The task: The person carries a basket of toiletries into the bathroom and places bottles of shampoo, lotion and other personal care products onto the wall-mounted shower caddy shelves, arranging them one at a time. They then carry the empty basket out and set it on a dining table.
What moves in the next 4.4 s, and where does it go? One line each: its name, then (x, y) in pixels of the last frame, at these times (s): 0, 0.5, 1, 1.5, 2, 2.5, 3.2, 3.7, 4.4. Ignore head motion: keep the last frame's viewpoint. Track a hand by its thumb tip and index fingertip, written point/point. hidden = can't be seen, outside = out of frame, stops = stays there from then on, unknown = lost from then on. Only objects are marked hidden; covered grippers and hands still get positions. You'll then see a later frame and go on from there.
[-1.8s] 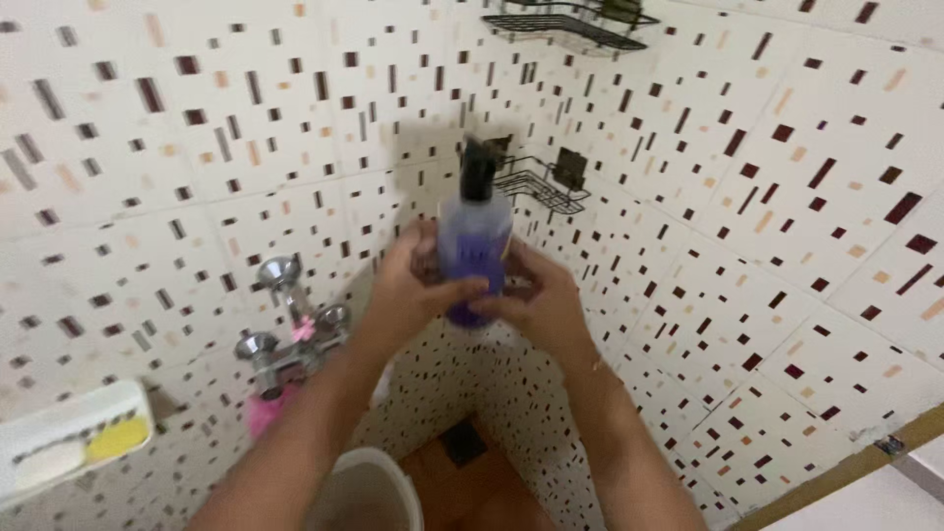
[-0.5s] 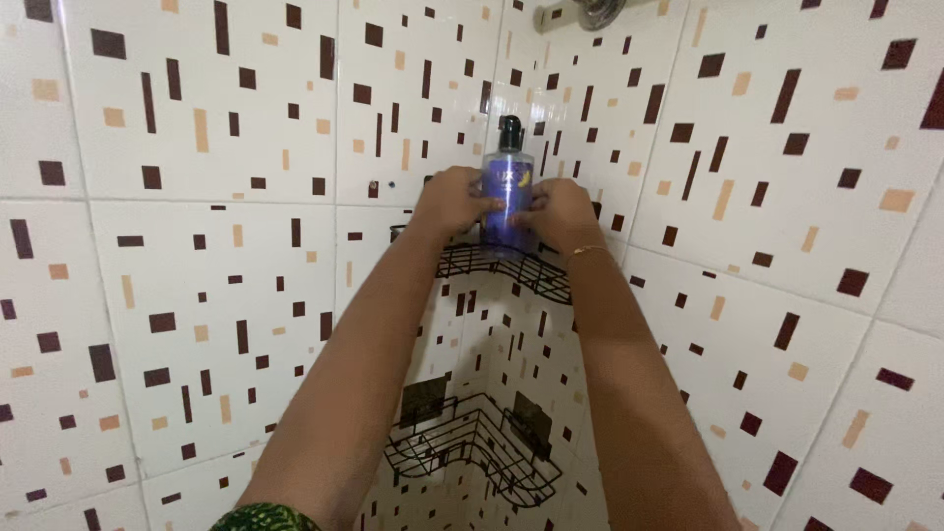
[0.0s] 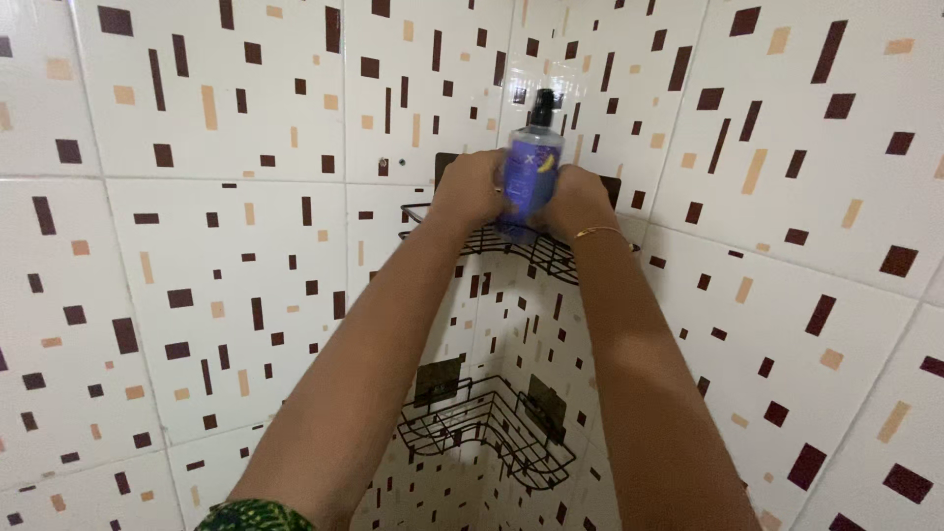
blue Lux bottle with black pump: (531, 171) (526, 174) (593, 116) stops
left hand: (526, 197)/(528, 150) (522, 205)/(503, 162) outside unknown
right hand: (526, 218)/(546, 199) (527, 209)/(548, 196) (156, 513)/(160, 460) unknown

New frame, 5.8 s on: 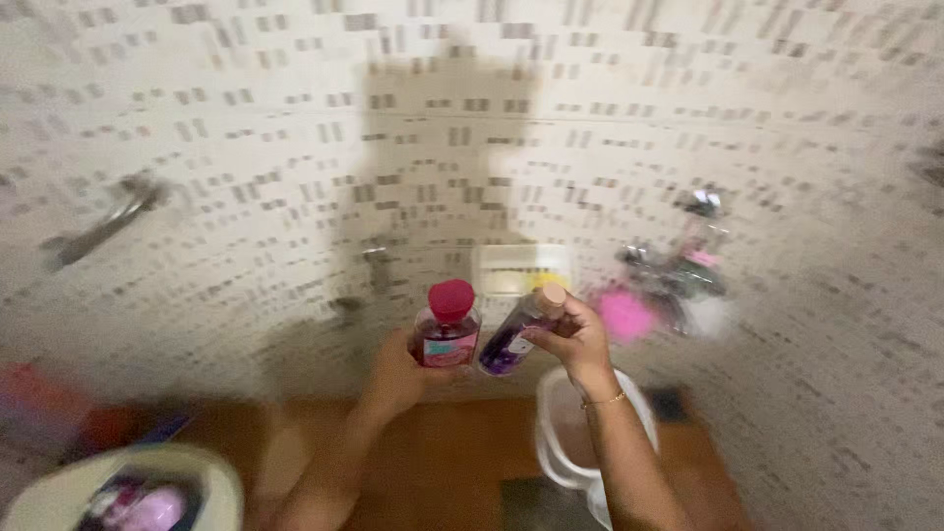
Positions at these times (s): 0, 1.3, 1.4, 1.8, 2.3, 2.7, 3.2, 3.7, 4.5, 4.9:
pink bottle with red cap: (447, 330) outside outside outside outside outside outside outside outside outside
purple Lux bottle with peach cap: (519, 333) outside outside outside outside outside outside outside outside outside
left hand: (467, 371)/(457, 336) outside outside outside outside outside outside outside outside outside
right hand: (525, 333)/(530, 297) outside outside outside outside outside outside outside outside outside

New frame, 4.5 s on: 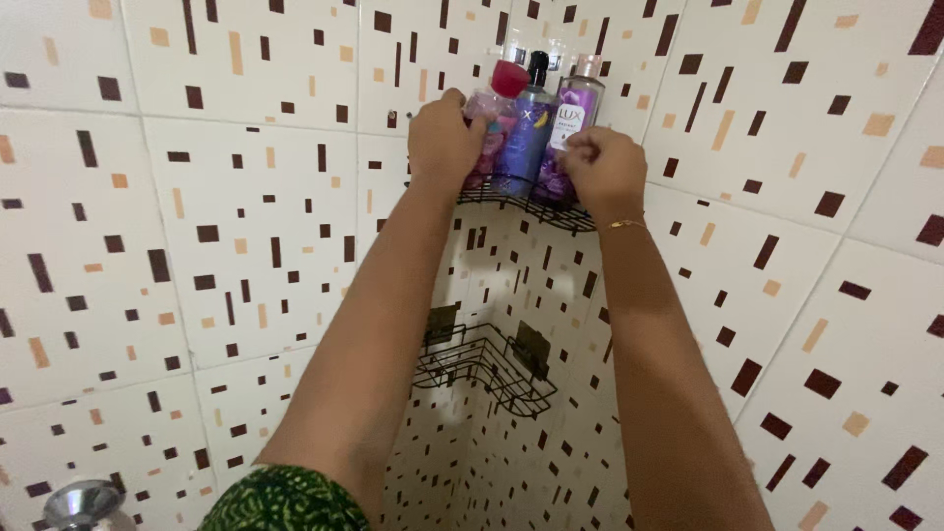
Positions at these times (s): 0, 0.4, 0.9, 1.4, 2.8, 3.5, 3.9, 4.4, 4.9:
pink bottle with red cap: (493, 125) (489, 119) (482, 124) (481, 124) (471, 156) hidden hidden hidden hidden
purple Lux bottle with peach cap: (569, 133) (570, 131) (571, 130) (573, 130) (554, 162) hidden hidden hidden hidden
left hand: (508, 96)/(476, 93) (521, 106)/(471, 90) (512, 116)/(472, 91) (505, 129)/(454, 116) outside/(281, 487) unknown
right hand: (557, 135)/(557, 120) (546, 155)/(580, 122) (548, 160)/(588, 136) (550, 160)/(594, 128) (370, 506)/(371, 470) outside unknown

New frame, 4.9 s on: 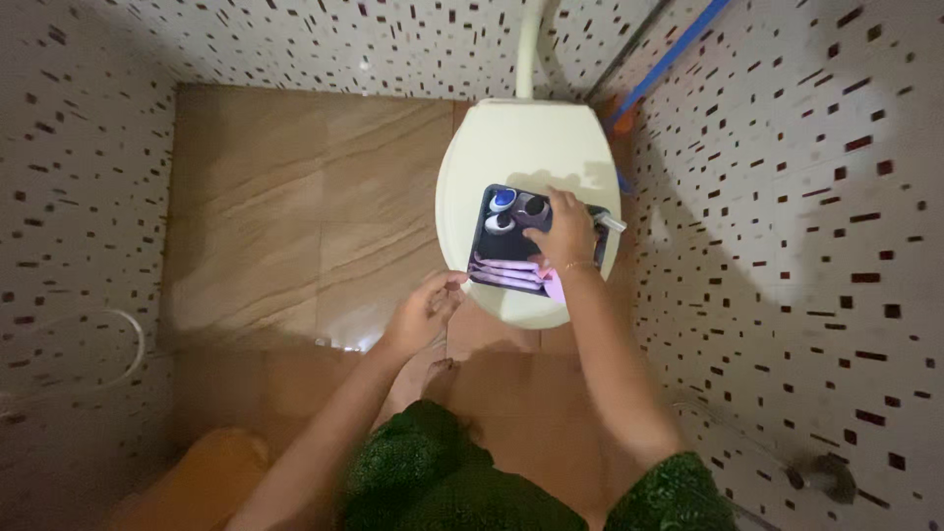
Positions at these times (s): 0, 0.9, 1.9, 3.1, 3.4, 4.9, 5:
clear purple bottle with black cap: (533, 211) (505, 248) (389, 278) outside outside hidden hidden
blue Nivea bottle: (501, 201) (501, 201) (516, 190) outside outside hidden hidden
left hand: (458, 300)/(462, 281) (503, 282)/(495, 212) (398, 303)/(383, 267) outside outside unknown
right hand: (526, 234)/(546, 188) (517, 268)/(518, 225) (519, 203)/(512, 182) outside outside unknown

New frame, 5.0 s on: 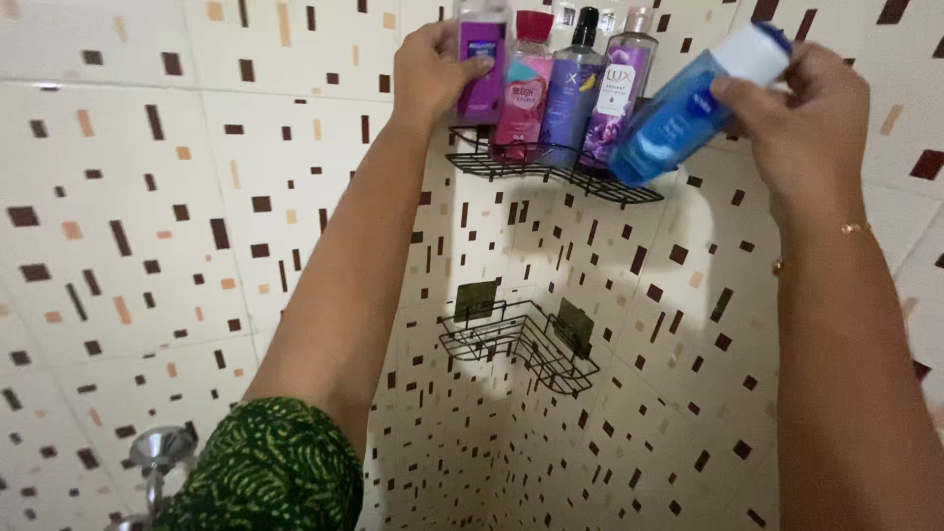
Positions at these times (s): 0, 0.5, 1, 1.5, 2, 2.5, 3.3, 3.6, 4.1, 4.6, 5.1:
clear purple bottle with black cap: (481, 62) (484, 81) (600, 87) (644, 120) (627, 116) (617, 117) (653, 119) (653, 122) (590, 155) hidden hidden
blue Nivea bottle: (696, 106) (679, 77) (699, 92) (722, 104) (707, 66) (604, 82) (481, 101) (481, 105) (469, 126) hidden hidden
left hand: (531, 35)/outside (516, 54)/(480, 38) (647, 47)/(616, 14) (683, 123)/(653, 35) (665, 116)/(629, 7) unknown
right hand: (726, 87)/(746, 66) (700, 59)/(722, 32) (700, 73)/(728, 39) (734, 84)/(769, 53) (730, 41)/(762, 13) (594, 56)/(656, 9) (629, 150)/(695, 108) (638, 157)/(690, 130) (384, 381)/(386, 351) outside outside

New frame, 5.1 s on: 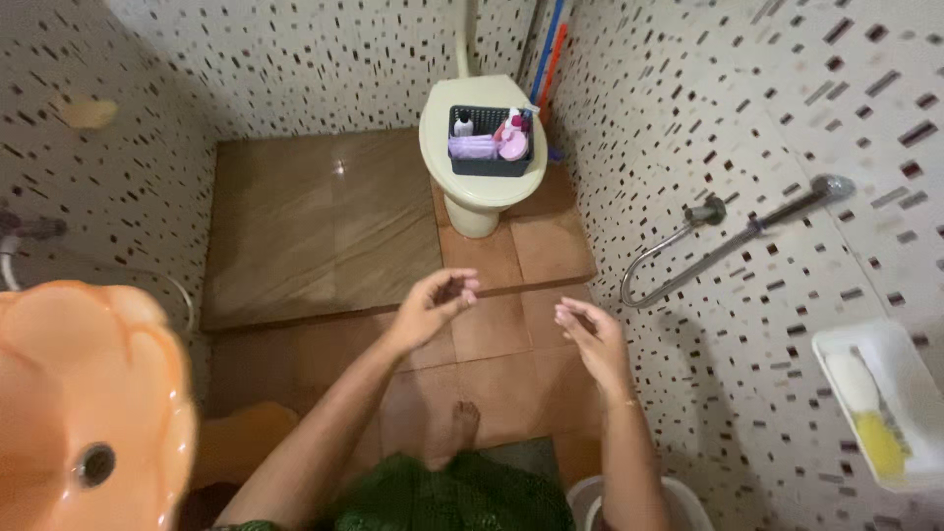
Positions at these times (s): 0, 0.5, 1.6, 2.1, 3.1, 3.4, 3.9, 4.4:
white bottle with black cap: (463, 125) (463, 125) (469, 140) (445, 107) (626, 146) (619, 442) outside hidden
white bottle with blue label: (512, 121) (512, 121) (512, 121) (507, 142) (702, 178) outside outside hidden
left hand: (469, 300)/(476, 277) (452, 199)/(455, 180) (471, 157)/(471, 145) (450, 127)/(438, 112) (616, 160)/(641, 146) (627, 437)/(670, 476) outside unknown
right hand: (563, 315)/(563, 300) (518, 195)/(521, 193) (536, 157)/(539, 155) (515, 151)/(512, 146) (711, 226)/(725, 208) outside unknown

